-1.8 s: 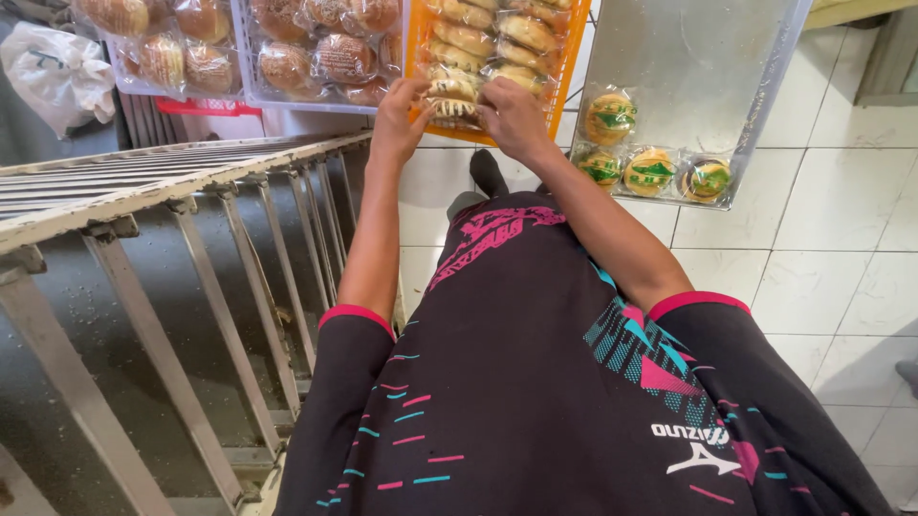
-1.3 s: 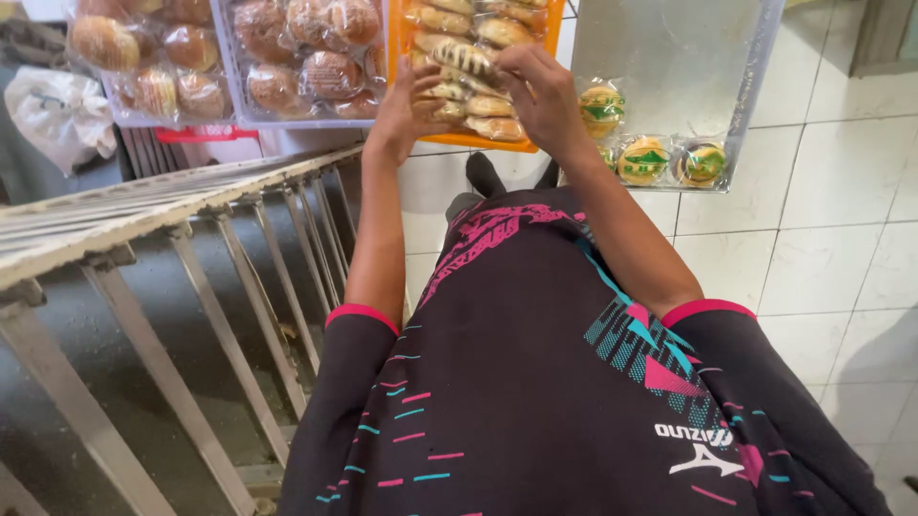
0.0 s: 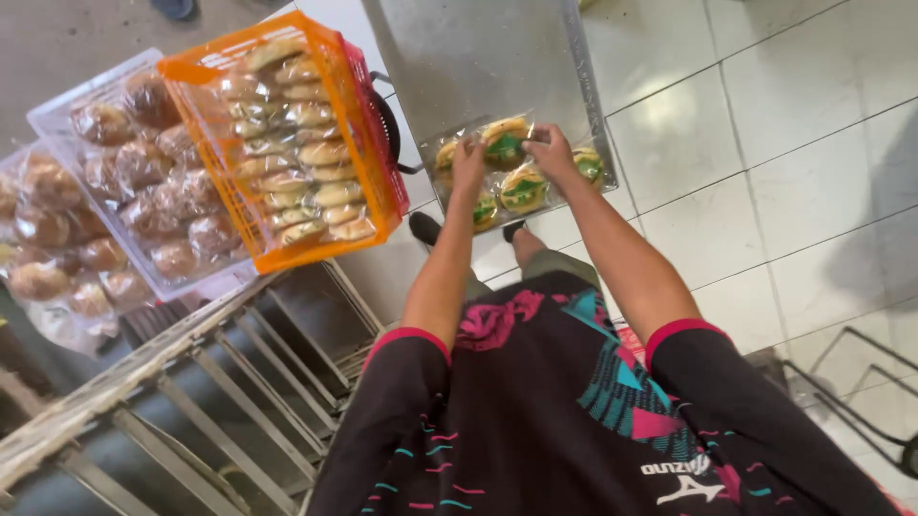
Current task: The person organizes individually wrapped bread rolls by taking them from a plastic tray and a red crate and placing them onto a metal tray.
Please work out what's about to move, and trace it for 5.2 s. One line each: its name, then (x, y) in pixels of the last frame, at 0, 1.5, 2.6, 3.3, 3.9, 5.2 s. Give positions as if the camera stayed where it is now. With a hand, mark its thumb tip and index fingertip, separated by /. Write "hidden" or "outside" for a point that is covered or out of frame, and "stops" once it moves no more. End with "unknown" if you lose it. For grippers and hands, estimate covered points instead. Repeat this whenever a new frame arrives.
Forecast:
wrapped bun with dark stripes: (505, 143) (456, 83) stops
wrapped bun with green label: (300, 232) (300, 232) (257, 241) (384, 153) (466, 52) (494, 36)
left hand: (486, 138)/(470, 136) (265, 280)/(269, 270) (232, 265)/(191, 255) (362, 169)/(352, 146) (442, 48)/(432, 44) (475, 52)/(465, 47)
right hand: (522, 145)/(534, 127) (326, 228)/(317, 223) (270, 237)/(271, 233) (396, 144)/(394, 139) (491, 35)/(493, 16) (509, 51)/(528, 23)

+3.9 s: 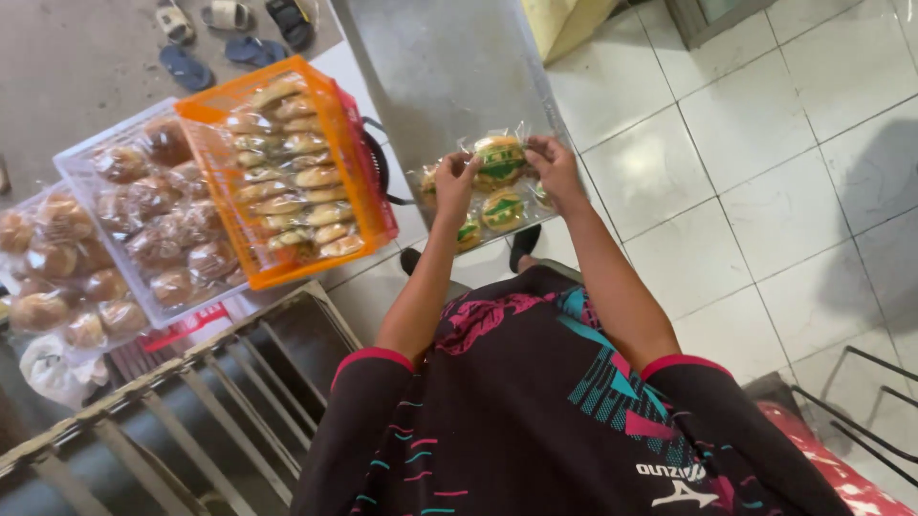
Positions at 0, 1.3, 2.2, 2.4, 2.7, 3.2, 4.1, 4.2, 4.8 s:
wrapped bun with green label: (498, 162) (515, 140) (533, 159) stops
wrapped brown bun with green label: (340, 247) (340, 247) (340, 247) (340, 247) (340, 247) (355, 278) (322, 271) (317, 260) (315, 226)
left hand: (479, 160)/(469, 156) (500, 155)/(490, 149) (357, 298)/(363, 288) (303, 308)/(312, 297) (280, 307)/(284, 299) (307, 292)/(307, 290) (303, 282)/(303, 278) (304, 278)/(302, 269) (340, 255)/(318, 229)
right hand: (523, 154)/(524, 139) (528, 152)/(543, 129) (457, 201)/(458, 190) (389, 227)/(389, 221) (359, 274)/(345, 265) (374, 262)/(369, 256) (351, 263)/(356, 257) (340, 255)/(345, 251) (334, 227)/(338, 231)

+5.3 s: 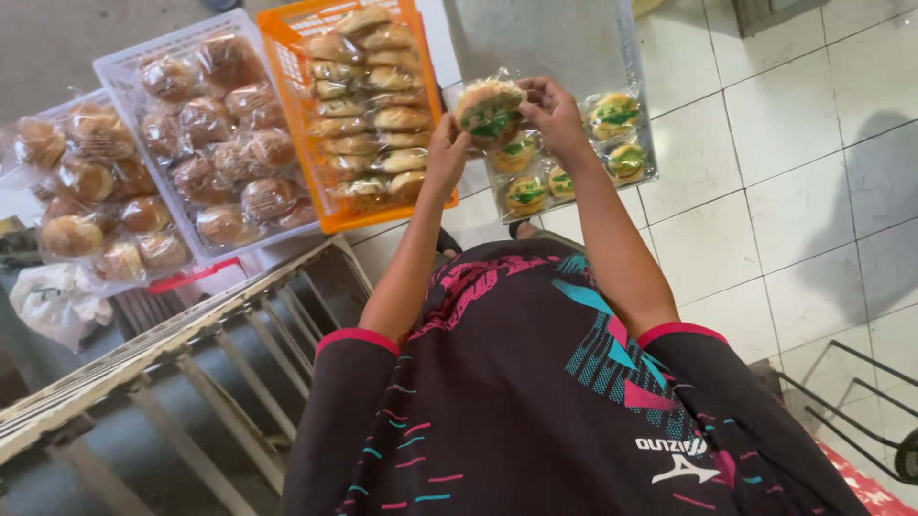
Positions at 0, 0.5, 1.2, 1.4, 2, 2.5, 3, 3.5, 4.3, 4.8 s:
wrapped brown bun with green label: (489, 112) (497, 100) (496, 91) (500, 82) stops
wrapped bun with green label: (407, 185) (407, 185) (407, 185) (407, 185) (407, 185) (407, 185) (401, 191) (384, 183) (516, 126) (558, 65)
left hand: (470, 134)/(472, 116) (488, 118)/(470, 102) (504, 122)/(480, 104) (502, 137)/(485, 120) (419, 207)/(424, 197) (354, 210)/(357, 204) (353, 209)/(356, 202) (389, 213)/(358, 176) (513, 144)/(512, 117) (539, 64)/(528, 57)
right hand: (522, 109)/(519, 84) (518, 96)/(524, 78) (522, 99)/(531, 75) (535, 98)/(538, 79) (468, 169)/(457, 157) (432, 178)/(425, 168) (424, 180)/(421, 176) (416, 178)/(417, 176) (546, 100)/(544, 86) (584, 57)/(588, 45)

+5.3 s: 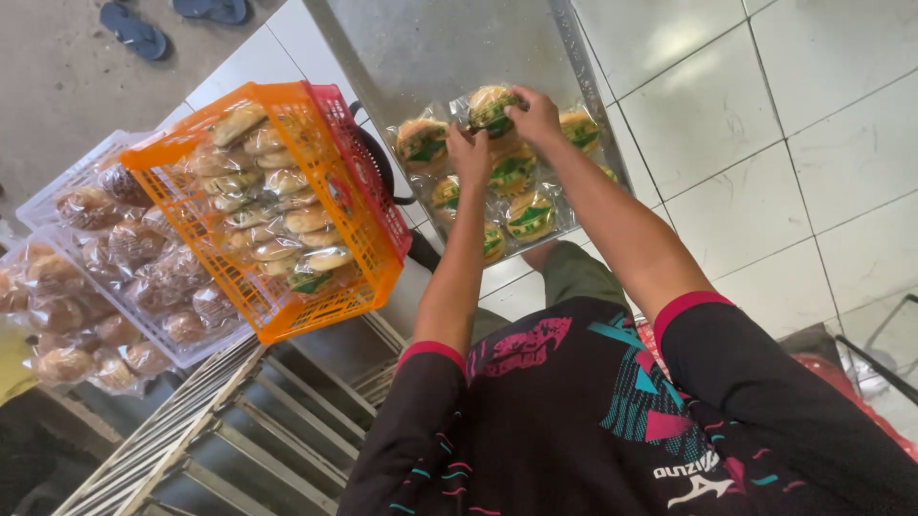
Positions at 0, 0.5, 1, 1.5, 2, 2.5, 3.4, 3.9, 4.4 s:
wrapped oblong bun with green label: (308, 278) (308, 278) (308, 278) (308, 278) (308, 278) (340, 303) (325, 287) (478, 180) (555, 72)
left hand: (481, 132)/(456, 122) (478, 146)/(457, 137) (417, 272)/(415, 260) (288, 361)/(288, 353) (288, 371)/(291, 363) (291, 363)/(279, 355) (322, 275)/(312, 250) (455, 185)/(445, 165) (531, 93)/(527, 78)
right hand: (510, 113)/(514, 88) (505, 116)/(511, 95) (498, 198)/(492, 189) (354, 326)/(346, 316) (365, 275)/(372, 273) (376, 283)/(375, 273) (370, 274)/(369, 237) (511, 184)/(509, 157) (576, 77)/(588, 54)

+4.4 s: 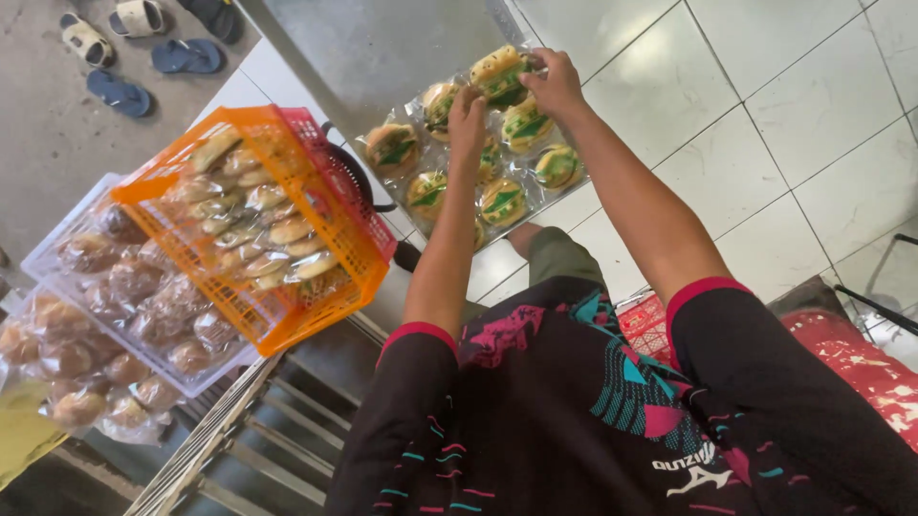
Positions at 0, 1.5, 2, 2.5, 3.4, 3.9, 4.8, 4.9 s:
wrapped oblong bun with green label: (501, 76) (521, 89) stops
wrapped ridged bun with green label: (311, 265) (311, 265) (311, 265) (317, 310) (389, 246) (395, 129) (369, 100) (369, 99)
left hand: (481, 100)/(476, 84) (335, 321)/(340, 310) (319, 303)/(322, 295) (291, 312)/(315, 295) (373, 288)/(352, 261) (375, 163)/(363, 143) (386, 132)/(354, 114) (384, 135)/(352, 116)
right hand: (524, 78)/(533, 53) (423, 247)/(416, 237) (362, 277)/(349, 277) (329, 311)/(318, 308) (412, 267)/(404, 244) (416, 147)/(407, 125) (381, 120)/(371, 94) (390, 113)/(384, 88)

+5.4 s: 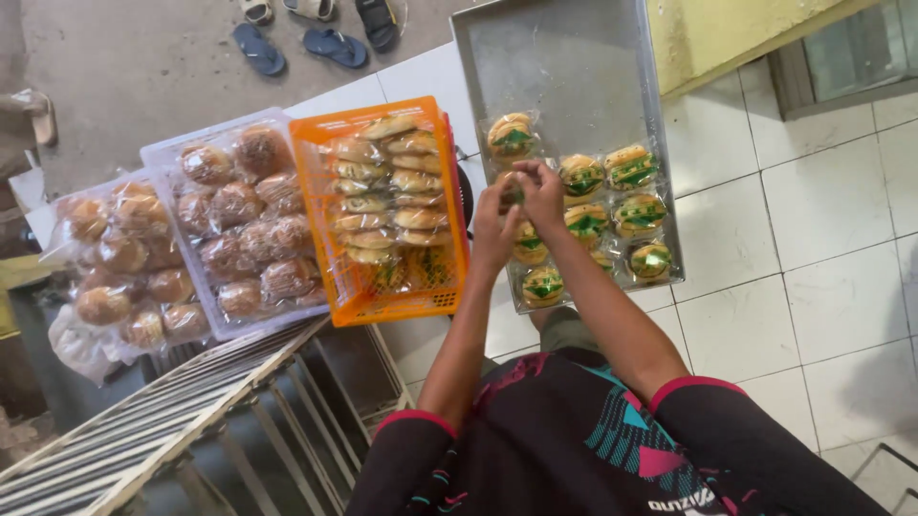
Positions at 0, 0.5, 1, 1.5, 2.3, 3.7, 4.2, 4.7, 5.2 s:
wrapped striped bun with green label: (372, 255) (372, 255) (372, 255) (372, 263) (465, 267) (590, 101) (579, 99) (574, 83) (578, 86)
left hand: (518, 208)/(511, 177) (352, 309)/(346, 292) (321, 325)/(320, 312) (331, 322)/(330, 310) (430, 248)/(442, 242) (545, 94)/(560, 98) (556, 115)/(550, 101) (557, 100)/(550, 87) (548, 105)/(538, 107)
right hand: (519, 176)/(513, 167) (398, 294)/(391, 277) (375, 269)/(371, 259) (386, 273)/(376, 258) (488, 271)/(486, 250) (605, 115)/(612, 106) (603, 107)/(607, 94) (596, 91)/(592, 79) (596, 101)/(593, 96)

